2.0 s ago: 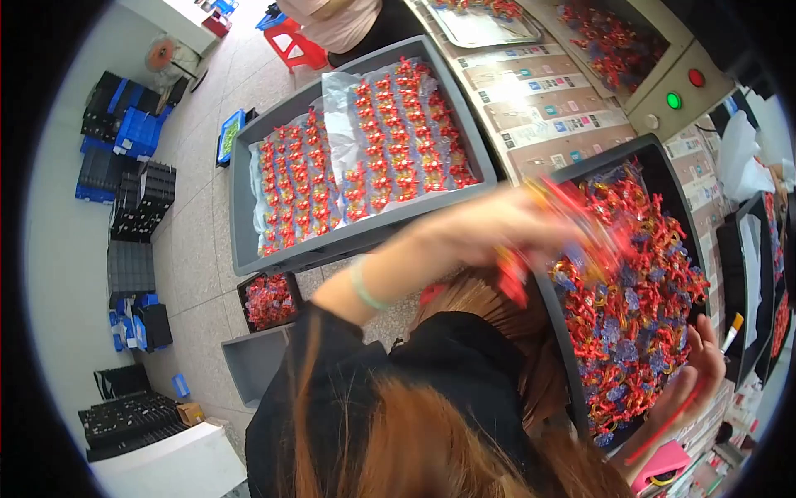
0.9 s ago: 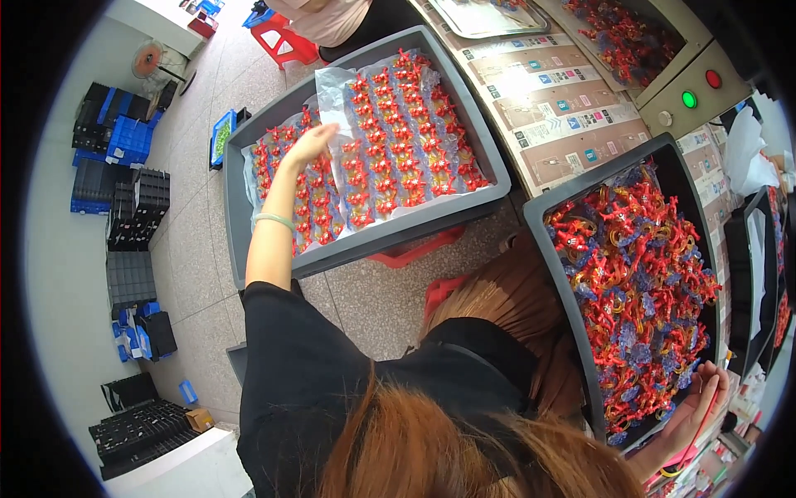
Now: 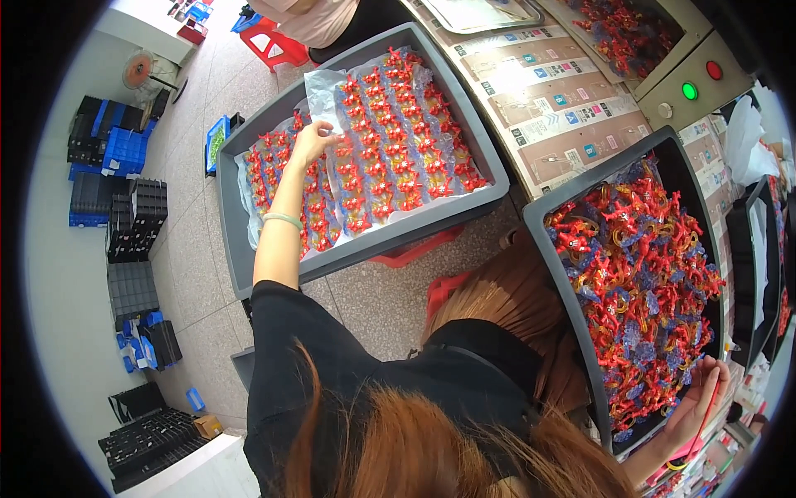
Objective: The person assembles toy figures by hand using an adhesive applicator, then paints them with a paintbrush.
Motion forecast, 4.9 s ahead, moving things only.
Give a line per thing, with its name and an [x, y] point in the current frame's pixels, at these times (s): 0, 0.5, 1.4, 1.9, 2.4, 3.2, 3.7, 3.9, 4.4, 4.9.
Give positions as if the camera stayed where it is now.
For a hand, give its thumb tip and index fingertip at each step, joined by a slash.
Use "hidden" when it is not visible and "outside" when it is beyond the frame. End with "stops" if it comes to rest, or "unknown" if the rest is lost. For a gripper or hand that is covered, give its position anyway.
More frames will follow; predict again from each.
red-handled paintbrush: [708, 408] [687, 386] [668, 423] [663, 436] [683, 430] [666, 382] [645, 433] [666, 435] [668, 429] [702, 436]
red toy figure with blue base: hidden hidden [664, 367] [657, 390] [657, 368] [638, 356] [641, 379] [643, 383] [636, 389] [630, 395]
red toy figure with blue base: hidden hidden hidden hidden hidden hidden [662, 382] [659, 384] [669, 377] [669, 365]
left hand: [337, 140]/[330, 131] [326, 127]/[320, 125] [663, 368]/[672, 344] [658, 372]/[661, 365] [653, 392]/[661, 362] [663, 299]/[662, 339] [664, 369]/[666, 363] [665, 371]/[666, 368] [645, 405]/[667, 365] [655, 386]/[666, 369]
right hand: [717, 375]/[718, 362] [689, 340]/[682, 332] [661, 393]/[677, 394] [659, 403]/[673, 416] [691, 419]/[693, 390] [671, 367]/[684, 364] [637, 410]/[650, 416] [661, 399]/[679, 406] [659, 402]/[671, 406] [694, 401]/[689, 395]

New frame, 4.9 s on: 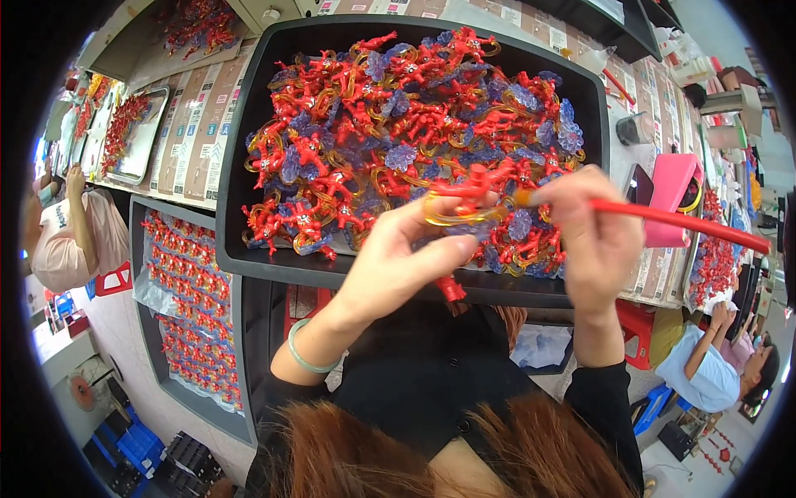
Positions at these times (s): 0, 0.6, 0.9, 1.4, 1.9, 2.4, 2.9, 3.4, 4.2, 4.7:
red-handled paintbrush: [644, 213] [515, 144] [534, 159] [538, 191] [552, 291] [512, 183] [559, 269] [587, 245] [634, 189] [536, 233]
red toy figure with blue base: [448, 285] [417, 291] [420, 300] [424, 314] [427, 333] [402, 261] [416, 257] [445, 269] [445, 275] hidden
red toy figure with blue base: [470, 197] [421, 202] [428, 216] [443, 224] [479, 256] [373, 169] [394, 182] [422, 201] [418, 197] [412, 202]
red toy figure with blue base: hidden hidden hidden hidden hidden hidden [478, 208] [519, 192] [463, 184] [466, 185]
left hand: [473, 242]/[483, 199] [434, 239]/[465, 186] [440, 244]/[469, 195] [449, 260]/[481, 228] [473, 297]/[488, 294] [393, 198]/[410, 191] [445, 199]/[448, 189] [465, 214]/[465, 170] [467, 214]/[480, 181] [450, 206]/[446, 162]
right hand: [563, 191]/[548, 191] [516, 131]/[510, 119] [524, 148]/[526, 134] [510, 169]/[523, 153] [495, 274]/[511, 252] [500, 180]/[510, 158] [503, 252]/[535, 245] [527, 211]/[566, 205] [589, 175]/[550, 183] [474, 229]/[485, 163]

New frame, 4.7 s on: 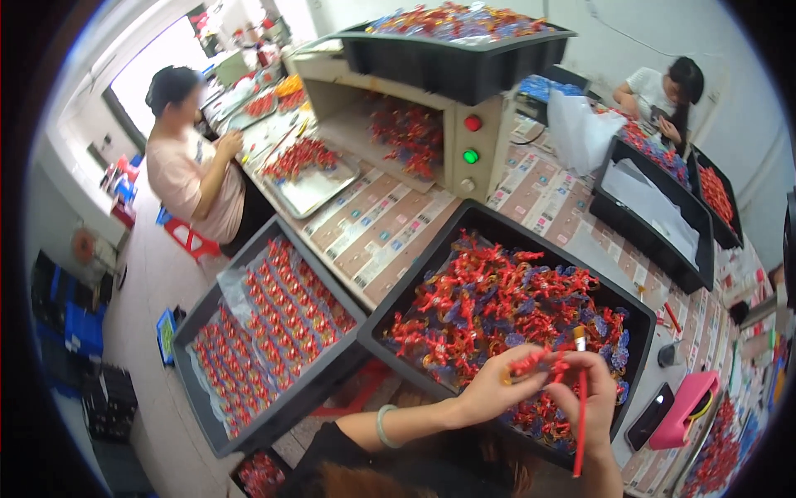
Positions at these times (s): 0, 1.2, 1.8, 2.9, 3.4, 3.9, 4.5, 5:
red-handled paintbrush: [582, 402] [614, 348] [615, 349] [620, 354] [621, 353] [622, 358] [619, 351] [611, 336]
red toy figure with blue base: [557, 367] [240, 284] [245, 289] hidden hidden hidden hidden hidden
left hand: [545, 375]/[552, 352] [247, 293]/[236, 289] [249, 293]/[245, 290] [232, 278]/[233, 277] [241, 285]/[237, 275] [245, 289]/[243, 281] [250, 295]/[237, 286] [258, 317]/[243, 312]
right hand: [551, 391]/[572, 359] [598, 327]/[593, 316] [600, 328]/[594, 315] [601, 330]/[595, 318] [604, 331]/[597, 321] [604, 333]/[598, 325] [600, 326]/[594, 318] [595, 316]/[588, 307]

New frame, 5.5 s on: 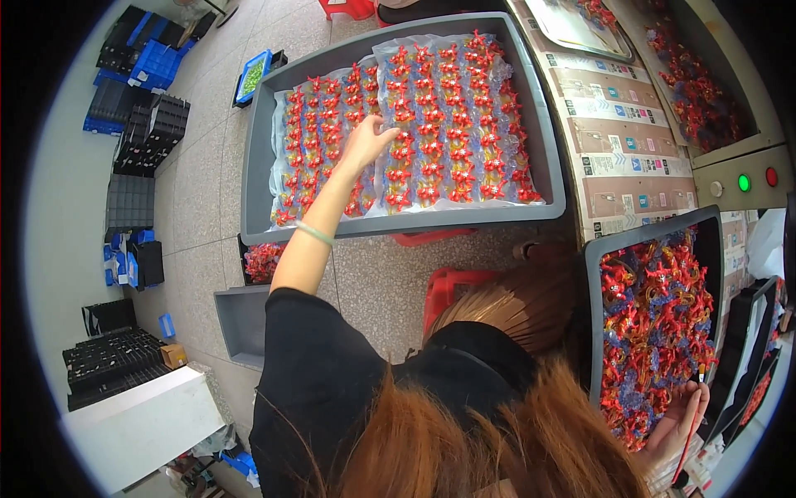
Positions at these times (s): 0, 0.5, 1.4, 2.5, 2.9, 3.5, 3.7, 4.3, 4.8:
red-handled paintbrush: [692, 426] [718, 369] [755, 250] hidden [332, 98] [337, 206] [357, 208] [366, 222] [363, 224]
white liner sheet: [767, 244] [767, 244] [781, 243] [743, 312] [349, 108] [306, 131] [310, 135] [311, 140] [326, 129]
left hand: [399, 135]/[381, 123] [412, 174]/[406, 153] [644, 343]/[655, 339] [636, 344]/[654, 312] [306, 156]/[323, 163] [267, 175]/[265, 177] [259, 174]/[256, 168] [371, 80]/[363, 66] [372, 68]/[368, 60]
right hand: [700, 397]/[702, 383] [727, 328]/[725, 313] [762, 258]/[760, 255] unknown

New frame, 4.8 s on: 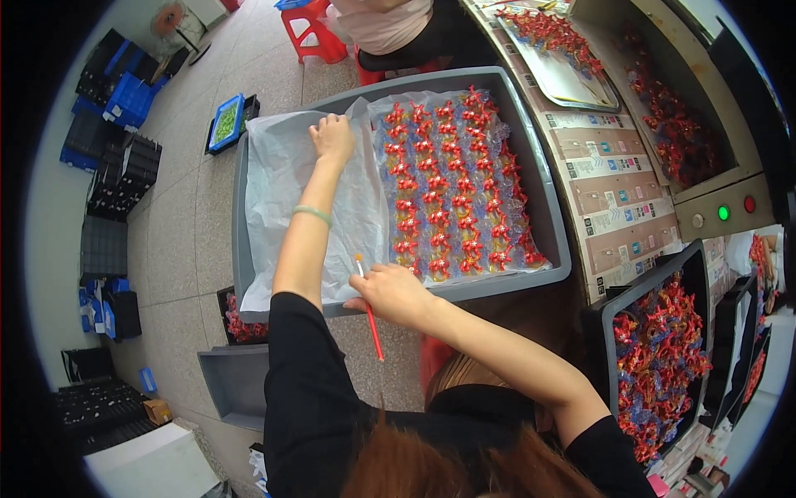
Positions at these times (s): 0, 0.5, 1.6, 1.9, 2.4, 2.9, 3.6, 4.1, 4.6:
red-handled paintbrush: [369, 308] [419, 323] [538, 388] [545, 405] [547, 406] [548, 410] [623, 482] [651, 472] [645, 466]
red toy figure with blue base: hidden hidden [356, 212] [372, 277] [372, 278] [373, 284] hidden hidden hidden
red toy figure with blue base: hidden hidden hidden hidden hidden hidden [675, 338] [668, 406] [655, 435]
left hand: [354, 132]/[349, 123] [408, 93]/[408, 84] [354, 215]/[362, 202] [370, 275]/[373, 270] [363, 283]/[362, 265] [366, 271]/[361, 251] [673, 340]/[678, 330] [670, 397]/[674, 397] [656, 426]/[657, 421]
right hand: [349, 311]/[371, 295] [391, 310]/[403, 295] [526, 365]/[522, 360] [534, 382]/[529, 378] [538, 383]/[533, 381] [538, 388]/[534, 382] [616, 471]/[620, 466] [652, 452]/[663, 438] [653, 442]/[659, 431]

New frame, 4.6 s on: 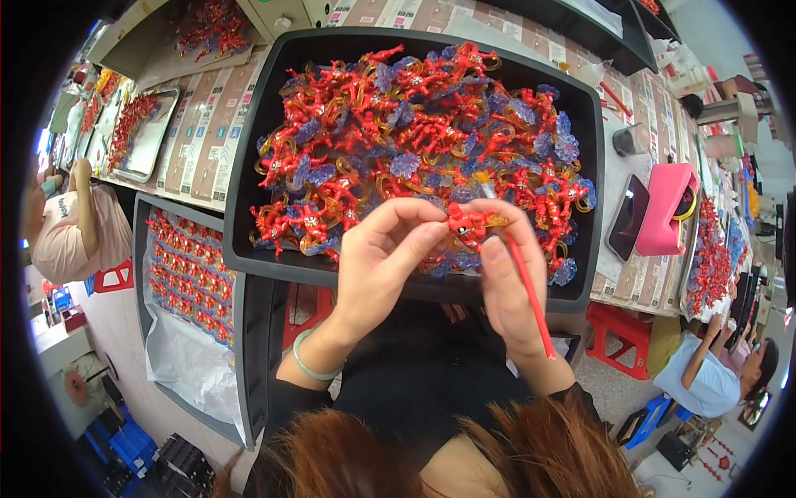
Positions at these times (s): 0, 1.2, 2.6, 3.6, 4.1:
red-handled paintbrush: [524, 271] [561, 270] [538, 186] [544, 247] [544, 262]
red toy figure with blue base: [468, 229] [450, 221] [396, 252] [411, 268] [432, 276]
red toy figure with blue base: hidden hidden [459, 217] [459, 230] [485, 208]
left hand: [438, 229]/[440, 217] [448, 257]/[456, 198] [426, 232]/[425, 184] [423, 220]/[429, 214] [451, 229]/[449, 184]
right hand: [481, 237]/[479, 210] [516, 241]/[501, 237] [472, 173]/[461, 172] [489, 236]/[486, 220] [492, 230]/[500, 216]

